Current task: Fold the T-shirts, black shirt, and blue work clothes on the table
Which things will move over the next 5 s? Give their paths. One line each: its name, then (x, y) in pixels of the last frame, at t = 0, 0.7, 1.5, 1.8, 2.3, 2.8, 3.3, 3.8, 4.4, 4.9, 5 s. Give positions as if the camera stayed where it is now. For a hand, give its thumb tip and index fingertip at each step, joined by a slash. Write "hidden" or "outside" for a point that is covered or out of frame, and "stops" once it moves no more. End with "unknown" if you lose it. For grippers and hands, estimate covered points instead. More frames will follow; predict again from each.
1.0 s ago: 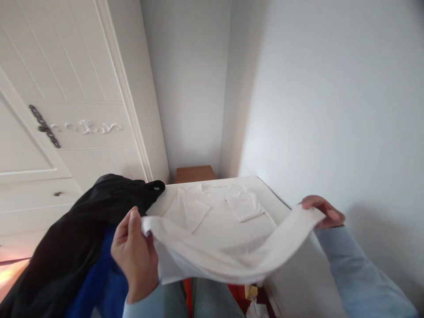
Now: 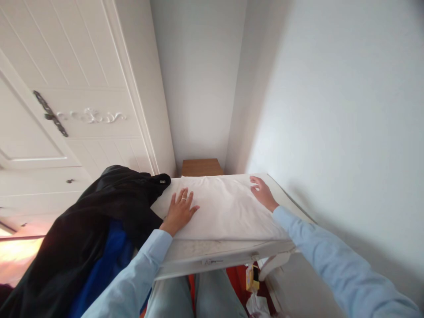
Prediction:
left hand: (196, 205)/(191, 193) (195, 216)/(189, 203) unknown
right hand: (250, 188)/(248, 177) (258, 215)/(252, 206) (249, 192)/(246, 187) (249, 193)/(246, 188) (233, 193)/(232, 186) (237, 192)/(235, 186) (252, 198)/(250, 190) (256, 200)/(255, 192) (255, 199)/(253, 192) (257, 204)/(256, 196) (258, 207)/(257, 199)

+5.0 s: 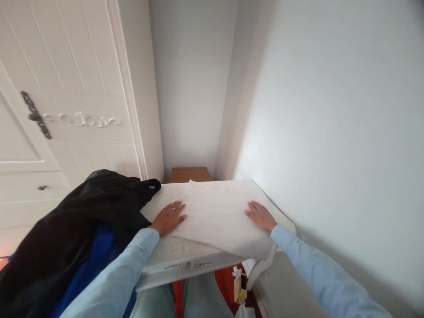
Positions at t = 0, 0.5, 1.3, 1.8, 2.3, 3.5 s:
white T-shirt: (215, 216) (217, 223) (234, 224) (246, 221) (242, 218) (251, 216)
black long-sleeved shirt: (77, 221) (77, 221) (77, 221) (77, 221) (77, 221) (87, 224)
left hand: (185, 215)/(186, 206) (205, 207)/(204, 198) (224, 210)/(222, 200) (238, 202)/(235, 194) (238, 202)/(235, 193) (110, 214)/(110, 198)
right hand: (245, 211)/(244, 204) (233, 214)/(232, 206) (242, 200)/(242, 194) (254, 195)/(254, 190) (239, 191)/(240, 186) (217, 230)/(211, 219)

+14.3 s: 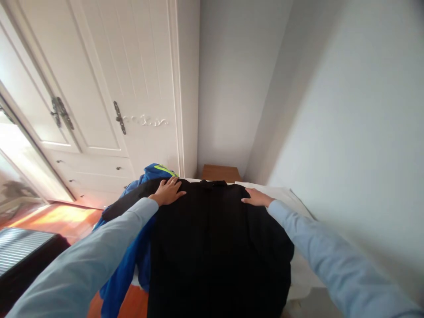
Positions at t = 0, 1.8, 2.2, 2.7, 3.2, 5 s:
black long-sleeved shirt: (215, 243) (219, 242) (218, 243) (218, 231) (216, 241) (221, 244)
left hand: (185, 191)/(182, 184) (219, 202)/(216, 193) unknown

